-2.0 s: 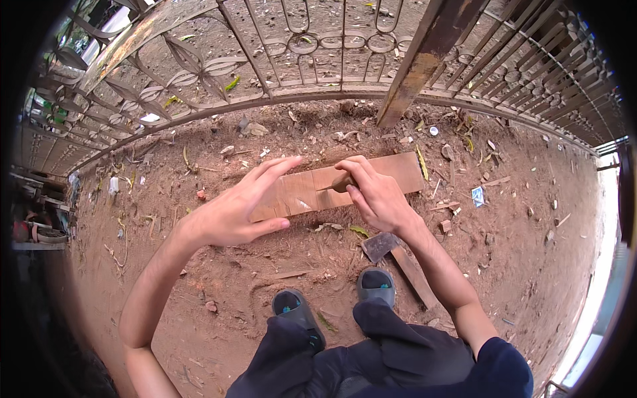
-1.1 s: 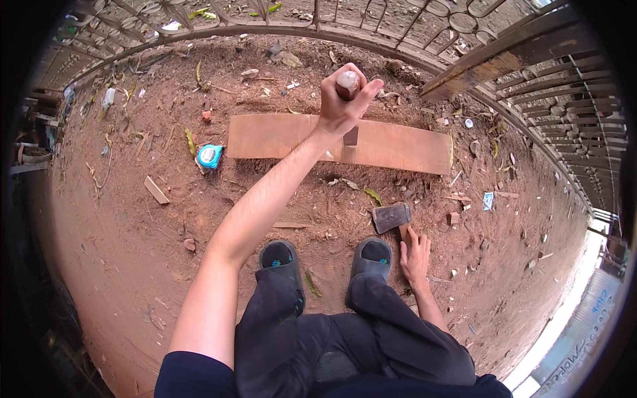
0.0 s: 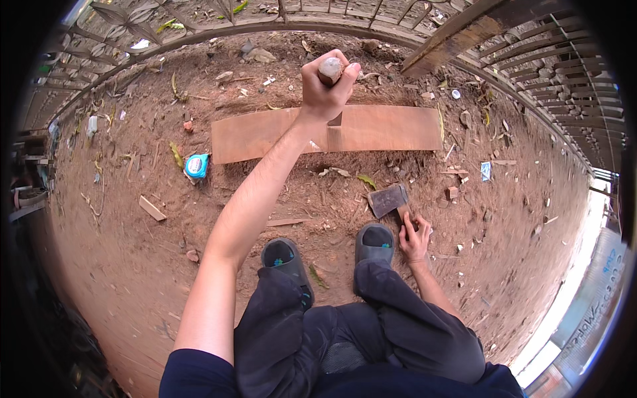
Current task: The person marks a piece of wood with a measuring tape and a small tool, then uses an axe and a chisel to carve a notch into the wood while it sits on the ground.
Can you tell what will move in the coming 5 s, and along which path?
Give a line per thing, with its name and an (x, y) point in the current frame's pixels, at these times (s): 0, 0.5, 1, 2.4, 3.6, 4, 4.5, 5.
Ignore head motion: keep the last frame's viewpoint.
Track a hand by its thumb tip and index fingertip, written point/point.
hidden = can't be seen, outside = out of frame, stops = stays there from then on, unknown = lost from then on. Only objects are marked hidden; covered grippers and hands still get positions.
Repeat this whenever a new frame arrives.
wooden-handled chisel: (332, 92) (329, 92) (328, 93) (318, 91) (328, 88) stops
left hand: (358, 65)/(347, 79) (353, 64)/(344, 78) (351, 64)/(343, 80) (327, 47)/(322, 62) (350, 51)/(341, 65) (352, 56)/(345, 70) stops

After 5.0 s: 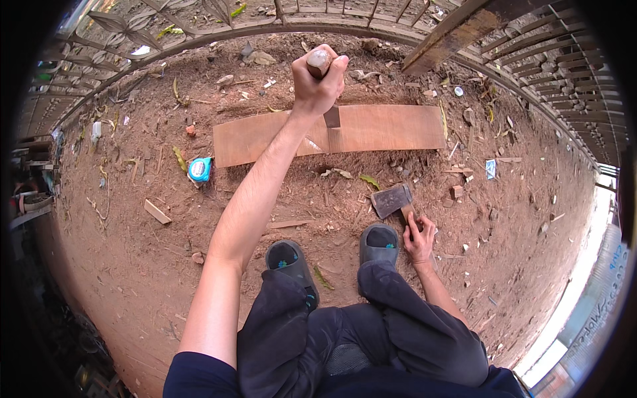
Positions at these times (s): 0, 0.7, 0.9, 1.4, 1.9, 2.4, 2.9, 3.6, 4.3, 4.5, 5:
wooden-handled chisel: (325, 93) (326, 93) (327, 93) (326, 94) (326, 94) (327, 94) (330, 94) (340, 92) stops
wooden-handled axe: (409, 215) (409, 215) (409, 215) (409, 215) (409, 215) (409, 215) (409, 215) (411, 214) (416, 216) (434, 185) (552, 49)

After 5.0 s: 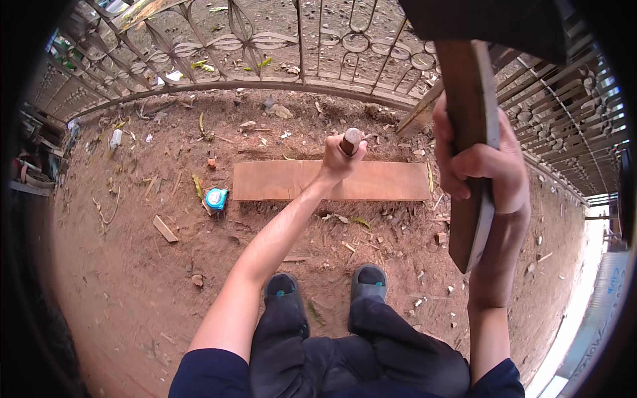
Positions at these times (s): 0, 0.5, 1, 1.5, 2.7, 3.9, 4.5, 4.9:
wooden-handled chisel: (347, 147) (350, 150) (349, 152) (355, 149) (361, 154) (355, 155) (347, 150) (344, 139)
wooden-handled axe: (471, 109) (409, 144) (498, 112) (592, 192) (401, 170) (421, 206) (403, 217) (400, 217)
left hand: (365, 145)/(355, 154) (366, 148)/(356, 155) (364, 150)/(355, 157) (371, 146)/(363, 153) (373, 155)/(367, 153) (375, 157)/(366, 157) (364, 134)/(357, 144) (360, 113)/(352, 121)
right hand: (462, 156)/(447, 129) (407, 176)/(406, 169) (461, 170)/(456, 150) (572, 138)/(555, 101) (400, 202)/(397, 197) (417, 217)/(424, 209) (405, 231)/(414, 221) (403, 232)/(413, 221)

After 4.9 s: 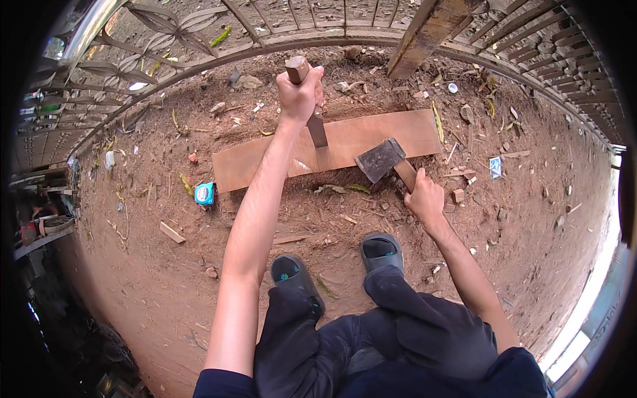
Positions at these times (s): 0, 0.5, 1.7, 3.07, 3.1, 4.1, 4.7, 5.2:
wooden-handled chisel: (309, 104) (308, 100) (295, 114) (301, 125) (302, 125) (328, 118) stops
left hand: (321, 68)/(313, 80) (316, 54)/(311, 65) (296, 72)/(289, 90) (304, 97)/(298, 113) (307, 97)/(300, 113) (349, 103)/(340, 118) (342, 98)/(336, 109) (347, 96)/(339, 108)

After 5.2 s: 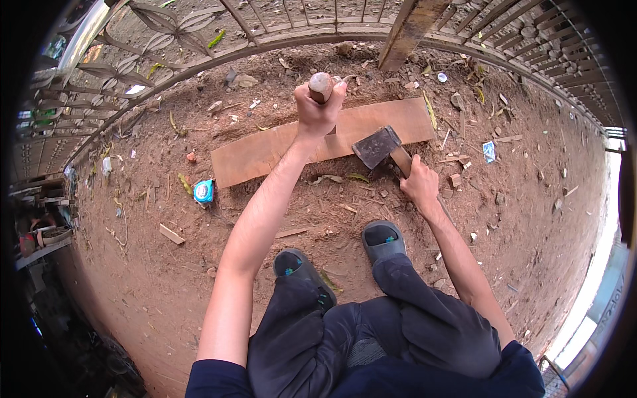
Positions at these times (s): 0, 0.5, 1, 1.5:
wooden-handled axe: (403, 162) (404, 162) (414, 163) outside
right hand: (405, 177)/(415, 166) (406, 177)/(415, 166) (411, 176)/(413, 170) (559, 56)/(518, 10)

